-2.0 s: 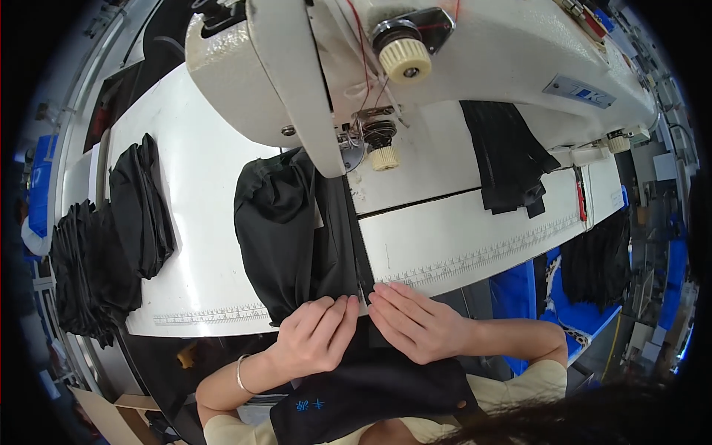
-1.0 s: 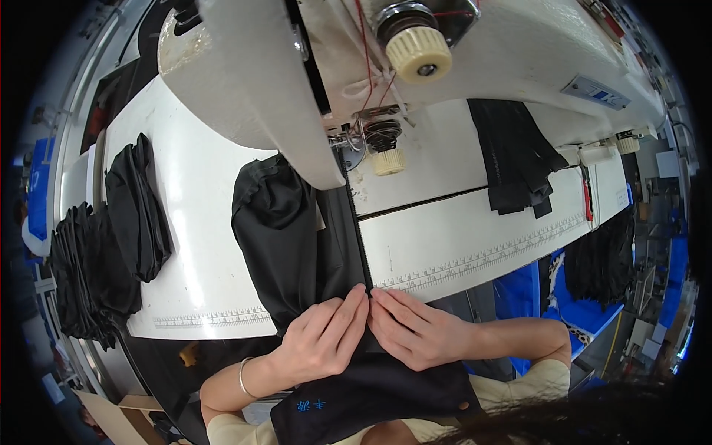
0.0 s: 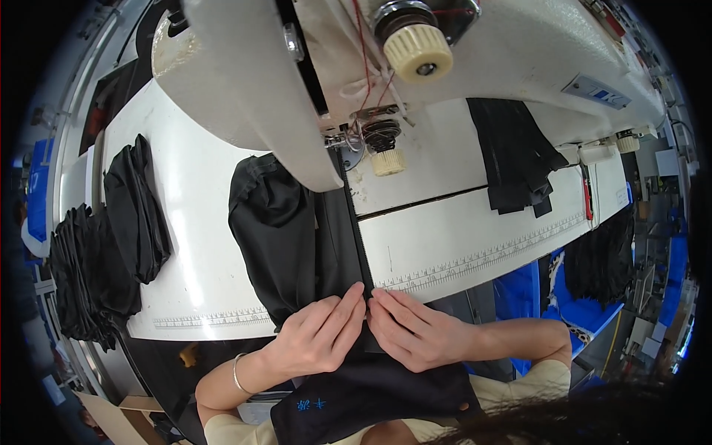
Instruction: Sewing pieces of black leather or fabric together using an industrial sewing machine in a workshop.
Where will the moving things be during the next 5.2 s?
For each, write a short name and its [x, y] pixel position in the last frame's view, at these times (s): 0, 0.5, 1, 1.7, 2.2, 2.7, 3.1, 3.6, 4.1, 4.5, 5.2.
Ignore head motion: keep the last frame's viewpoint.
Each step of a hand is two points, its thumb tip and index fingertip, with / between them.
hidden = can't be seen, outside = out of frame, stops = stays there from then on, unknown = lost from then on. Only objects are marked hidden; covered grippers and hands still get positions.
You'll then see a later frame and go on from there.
black fabric pouch with grey stripe: [289, 237] [293, 237] [294, 257] hidden hidden hidden [321, 230] [231, 160] [215, 209] [190, 252] [194, 200]
black binding strip: [362, 254] [363, 258] [365, 263] [381, 278] [393, 289] [395, 281] [400, 279] [405, 276] [359, 263] [337, 264] [335, 268]
left hand: [344, 312]/[353, 299] [344, 316]/[357, 299] [346, 316]/[356, 295] [330, 227]/[334, 201] [317, 217]/[328, 197] [318, 233]/[328, 212] [312, 225]/[329, 202] [300, 207]/[296, 188] [247, 249]/[252, 221] [298, 218]/[273, 160] [287, 158]/[297, 132]

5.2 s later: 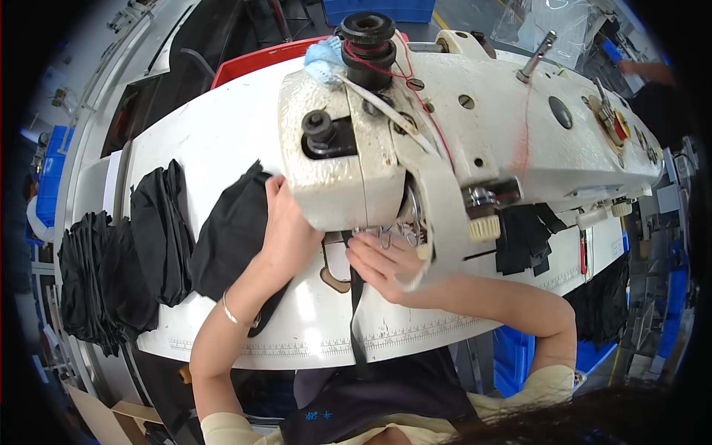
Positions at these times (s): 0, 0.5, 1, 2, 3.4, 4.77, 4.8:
black fabric pouch with grey stripe: [234, 239] [222, 233] [261, 221] [248, 248] [262, 251] [256, 284] [255, 285]
black binding strip: [356, 311] [363, 322] [377, 289] [377, 316] [375, 287] [375, 303] [372, 303]
left hand: [324, 212]/[336, 190] [325, 217]/[332, 203] [273, 306]/[272, 282] [193, 235]/[213, 217] [340, 263]/[345, 241] [330, 270]/[342, 250] [330, 270]/[343, 251]
right hand: [378, 276]/[359, 259] [394, 282]/[380, 265] [392, 374]/[378, 357] [310, 265]/[300, 251] [376, 360]/[347, 325] [396, 282]/[397, 279] [396, 283]/[398, 280]

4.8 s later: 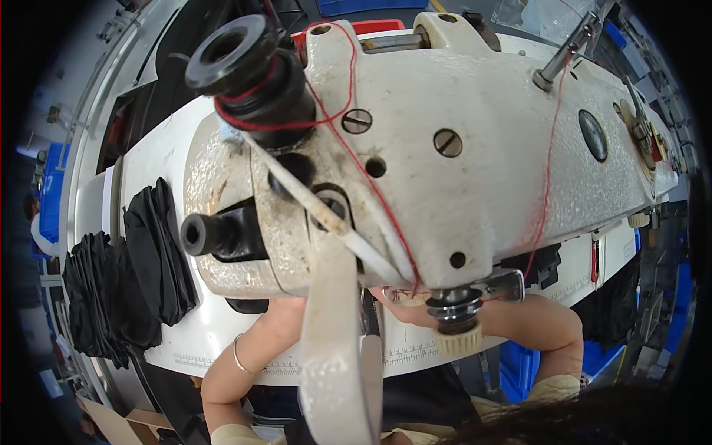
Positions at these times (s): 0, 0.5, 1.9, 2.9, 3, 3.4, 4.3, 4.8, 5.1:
black fabric pouch with grey stripe: [249, 304] [252, 307] [250, 301] [247, 287] [246, 286] [247, 281] [259, 274] [262, 306] [257, 311]
black binding strip: [370, 317] [370, 321] hidden [365, 336] stops
left hand: [326, 284]/[338, 266] [331, 289]/[344, 264] [340, 297]/[354, 273] [339, 284]/[358, 265] [338, 283]/[355, 262] [344, 269]/[353, 252] [340, 284]/[354, 263] [342, 308]/[357, 289] [347, 310]/[360, 293]
right hand: [396, 296]/[397, 293] [400, 307]/[406, 301] [395, 304]/[392, 293] [396, 295]/[378, 282] [396, 297]/[379, 285] [389, 294]/[380, 286] [389, 300]/[375, 285] [400, 316]/[384, 298] [399, 317]/[381, 297]

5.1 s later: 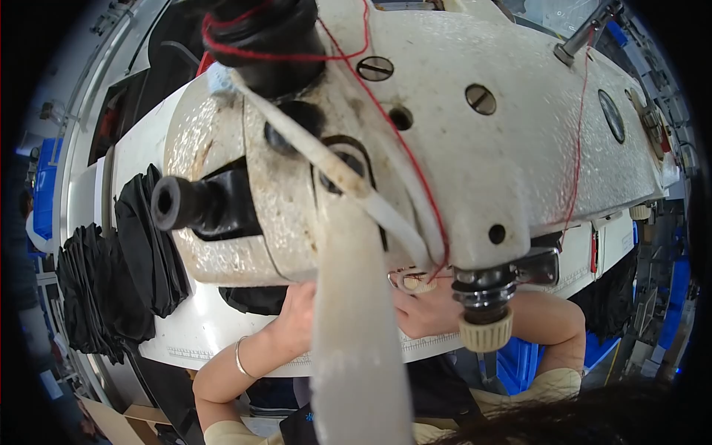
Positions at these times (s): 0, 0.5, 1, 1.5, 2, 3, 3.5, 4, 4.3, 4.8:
black fabric pouch with grey stripe: [254, 298] [257, 259] [319, 289] [311, 292] [317, 315] hidden hidden hidden [280, 286] [264, 245]
black binding strip: [368, 321] [370, 324] [378, 309] [376, 303] [382, 301] hidden hidden hidden hidden hidden
left hand: [346, 297]/[360, 279] [342, 297]/[346, 289] [348, 364]/[364, 349] [334, 360]/[345, 347] [366, 350]/[376, 338] [335, 276]/[345, 252] [346, 287]/[345, 257] [355, 296]/[360, 263] [357, 295]/[353, 279] [340, 258]/[353, 237]
right hand: [401, 305]/[383, 285] [401, 308]/[382, 295] [405, 350]/[392, 340] [406, 351]/[394, 339] [409, 351]/[398, 339] [410, 283]/[410, 278] [406, 281]/[399, 273] [405, 285]/[394, 274] [407, 252]/[405, 245] [406, 268]/[407, 264]

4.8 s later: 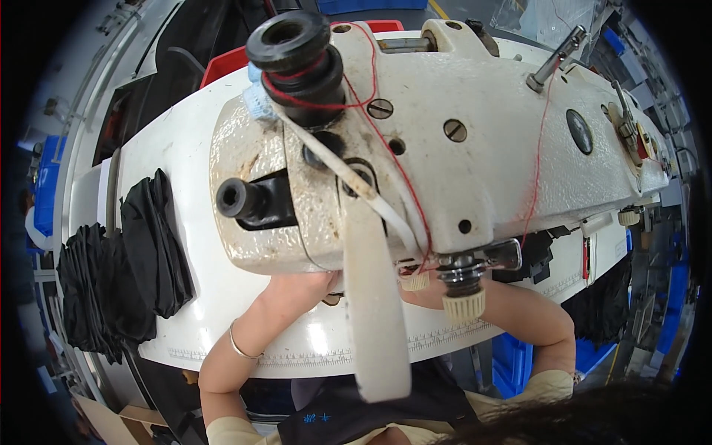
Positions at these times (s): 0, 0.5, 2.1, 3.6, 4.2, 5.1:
black fabric pouch with grey stripe: [264, 254] [249, 208] [532, 298] hidden hidden hidden
black fabric pouch: [156, 243] [156, 243] [156, 243] [111, 211] hidden hidden
black fabric pouch with grey stripe: hidden hidden hidden [148, 254] [253, 288] [276, 310]
left hand: [336, 266]/[348, 246] [334, 251]/[342, 239] [362, 348]/[368, 336] [162, 248]/[160, 246] [307, 299]/[300, 280] [253, 281]/[250, 265]
right hand: [398, 275]/[399, 271] [386, 267]/[389, 263] [521, 322]/[519, 310] [149, 269]/[161, 240] [291, 394]/[271, 375] [311, 271]/[293, 248]

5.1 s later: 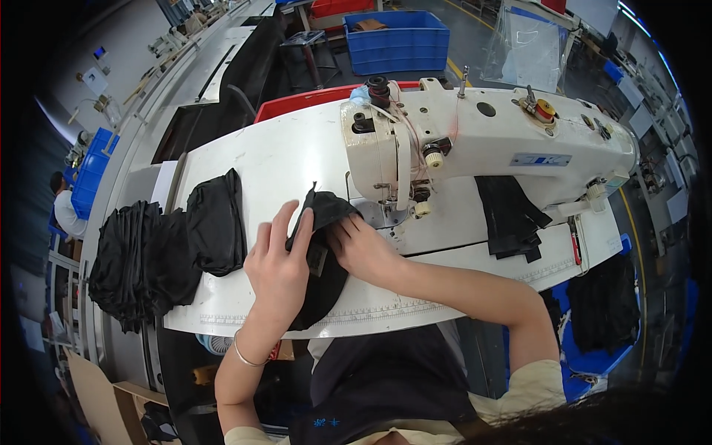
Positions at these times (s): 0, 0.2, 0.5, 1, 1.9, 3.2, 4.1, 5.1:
black fabric pouch with grey stripe: [320, 258] [316, 274] [340, 264] [344, 254] [340, 235] [340, 235] [340, 235] [317, 236]
black binding strip: hidden hidden hidden hidden [490, 223] [367, 331] [392, 370] hidden
left hand: [307, 236]/[309, 219] [336, 220]/[331, 218] [353, 213]/[350, 204] [355, 199]/[357, 190] [460, 224]/[476, 201] [366, 339]/[363, 325] [378, 375]/[378, 367] [368, 262]/[377, 241]
right hand: [344, 256]/[333, 236] [337, 311]/[316, 296] [382, 307]/[359, 288] [395, 285]/[380, 270] [478, 161]/[482, 146] [375, 336]/[369, 321] [382, 382]/[376, 354] [404, 263]/[408, 258]

